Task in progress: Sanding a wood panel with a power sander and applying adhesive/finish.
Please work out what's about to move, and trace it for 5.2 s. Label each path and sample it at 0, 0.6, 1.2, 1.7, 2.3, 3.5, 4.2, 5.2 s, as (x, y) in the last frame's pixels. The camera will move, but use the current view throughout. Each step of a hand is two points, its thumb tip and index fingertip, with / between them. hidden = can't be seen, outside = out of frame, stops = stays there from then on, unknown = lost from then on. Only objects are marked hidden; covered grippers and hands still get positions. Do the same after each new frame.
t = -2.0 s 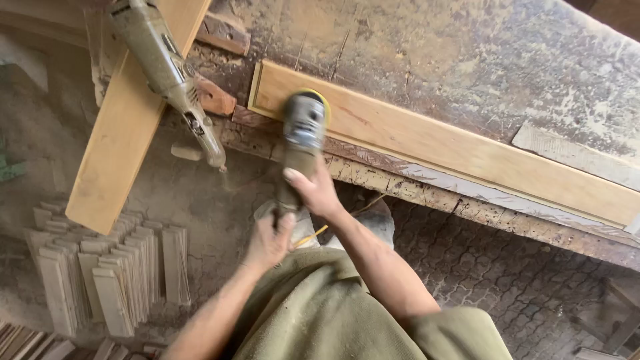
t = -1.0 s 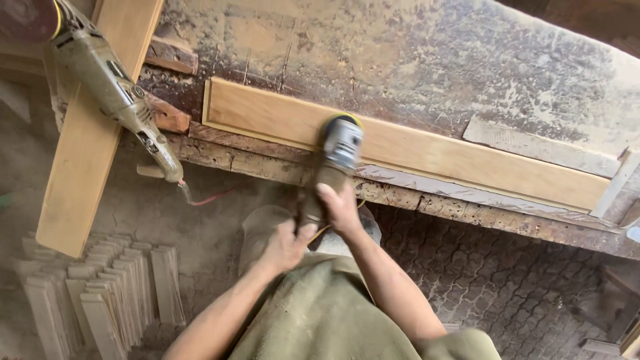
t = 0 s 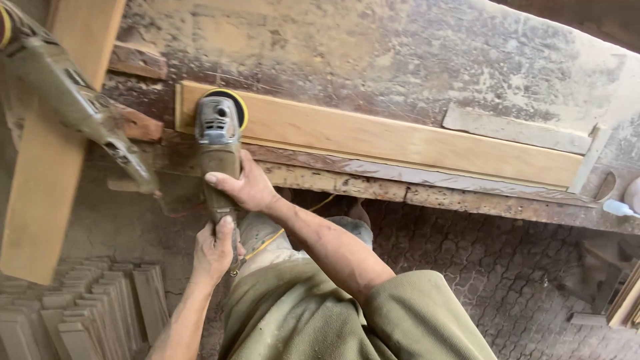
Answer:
power sander with yellow-rimmed disc: (220, 160) (450, 185) (573, 189) (534, 189) (458, 188) (504, 203) (347, 180) (258, 169)
left hand: (229, 217)/(236, 229) (438, 231)/(416, 238) (542, 227)/(507, 224) (513, 230)/(487, 234) (459, 239)/(443, 246) (492, 250)/(465, 247) (333, 236)/(316, 238) (254, 233)/(255, 240)
right hand: (213, 179)/(229, 153) (452, 196)/(446, 179) (586, 202)/(556, 186) (552, 200)/(527, 185) (466, 204)/(457, 187) (502, 215)/(489, 201) (338, 195)/(334, 181) (243, 191)/(251, 172)

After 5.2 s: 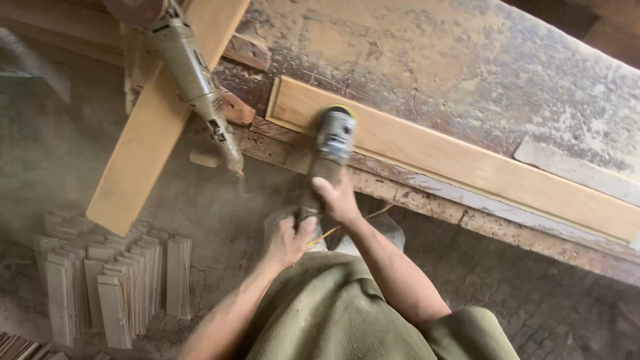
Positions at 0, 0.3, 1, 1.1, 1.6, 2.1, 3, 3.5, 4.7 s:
power sander with yellow-rimmed disc: (328, 163) (276, 165) (271, 163) (277, 166) (271, 162) (317, 161) (404, 182) (265, 140) outside
left hand: (315, 221)/(308, 229) (278, 220)/(282, 227) (271, 220)/(278, 228) (275, 223)/(282, 230) (274, 220)/(282, 229) (301, 218)/(304, 223) (376, 229)/(354, 231) (267, 197)/(273, 212) (608, 294)/(564, 283)
right hand: (315, 181)/(320, 164) (268, 182)/(275, 161) (258, 183)/(267, 163) (265, 185)/(275, 164) (261, 182)/(272, 161) (304, 172)/(304, 164) (401, 191)/(395, 182) (256, 149)/(261, 134) outside/(622, 255)

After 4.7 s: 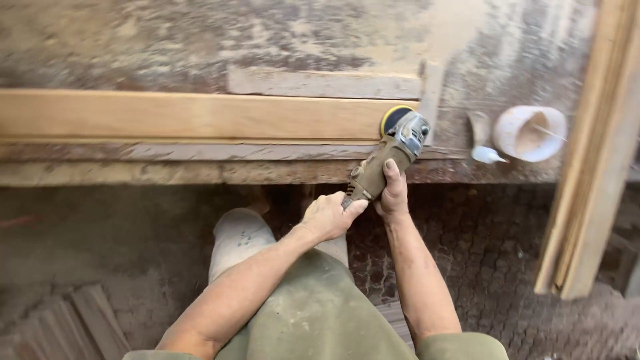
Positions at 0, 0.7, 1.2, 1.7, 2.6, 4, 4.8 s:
power sander with yellow-rimmed disc: (388, 158) (75, 266) (203, 272) (424, 300) (542, 160) (576, 215) (576, 215)
small white glue bottle: (486, 155) (486, 155) (486, 155) (486, 155) (484, 170) hidden (448, 334)
left hand: (363, 203)/(340, 207) (153, 291)/(142, 279) (232, 302)/(240, 284) (337, 238)/(330, 219) (501, 177)/(490, 173) (445, 348)/(418, 346) outside/(432, 355)
right hand: (386, 162)/(369, 157) (68, 309)/(98, 249) (196, 318)/(207, 269) (401, 297)/(409, 291) (516, 165)/(546, 163) (467, 348)/(457, 331) (480, 351)/(471, 329)

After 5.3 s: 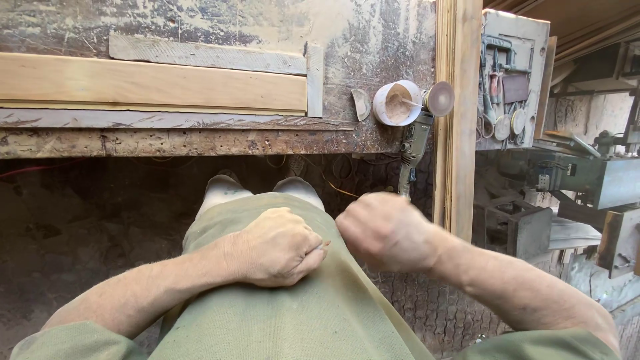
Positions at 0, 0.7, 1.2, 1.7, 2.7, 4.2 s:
small white glue bottle: (318, 247) (295, 247) (301, 247) (287, 243) hidden (310, 251)
left hand: (320, 251)/(291, 260) (300, 255)/(288, 256) (301, 252)/(277, 259) (297, 250)/(277, 257) (288, 271)/(284, 268) (312, 258)/(288, 266)
right hand: (353, 229)/(348, 230) (315, 244)/(303, 237) (323, 253)/(329, 240) (335, 222)/(340, 218) (293, 262)/(284, 263) (333, 254)/(332, 243)

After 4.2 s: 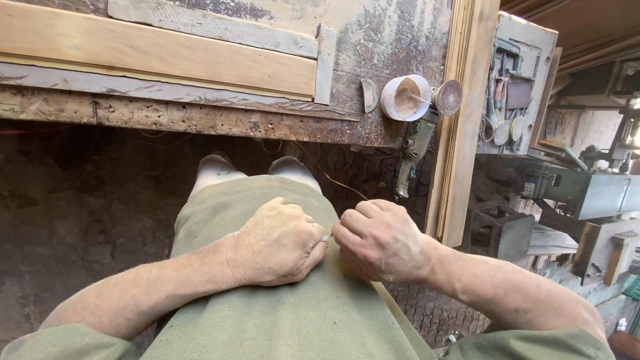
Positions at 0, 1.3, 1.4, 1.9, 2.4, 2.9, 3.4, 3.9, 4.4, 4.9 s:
small white glue bottle: (322, 239) (275, 123) (272, 116) (267, 99) (270, 100) (279, 102) (267, 80) (228, 74) (197, 74) (150, 73)
left hand: (322, 246)/(295, 253) (290, 128)/(275, 115) (288, 120)/(272, 110) (278, 96)/(273, 109) (276, 92)/(276, 112) (288, 98)/(282, 115) (274, 72)/(270, 95) (234, 66)/(237, 88) (200, 66)/(207, 87) (146, 61)/(159, 82)
right hand: (342, 244)/(343, 233) (392, 102)/(391, 104) (392, 104)/(391, 105) (397, 105)/(396, 104) (395, 105)/(397, 104) (403, 102)/(404, 105) (405, 101)/(407, 103) (408, 96)/(411, 98) (358, 92)/(361, 94) (327, 99)/(330, 98)

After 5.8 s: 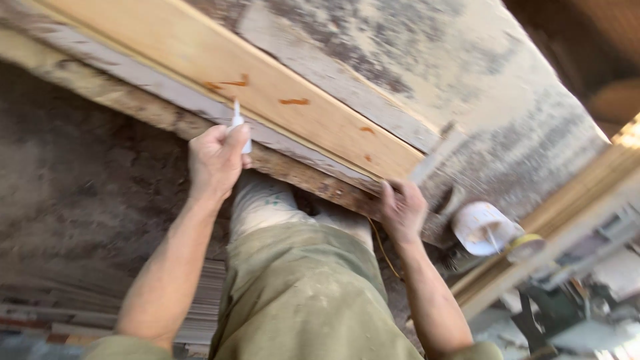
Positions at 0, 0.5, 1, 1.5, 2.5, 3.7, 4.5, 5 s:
small white glue bottle: (239, 132) (325, 192) (290, 177) (227, 123) (239, 151) (351, 176) (355, 158) (294, 134)
folded sandpaper disc: (450, 198) (450, 198) (343, 136) (313, 118) (362, 164) (408, 178) (411, 180) (418, 178)
left hand: (245, 126)/(247, 144) (336, 192)/(326, 198) (300, 178)/(295, 179) (233, 125)/(229, 127) (248, 153)/(244, 150) (362, 181)/(343, 186) (368, 160)/(350, 166) (305, 133)/(291, 150)
right hand: (385, 182)/(388, 183) (443, 212)/(476, 210) (348, 154)/(346, 133) (304, 138)/(304, 111) (362, 181)/(361, 158) (407, 189)/(415, 175) (407, 190)/(416, 174) (413, 189)/(421, 171)

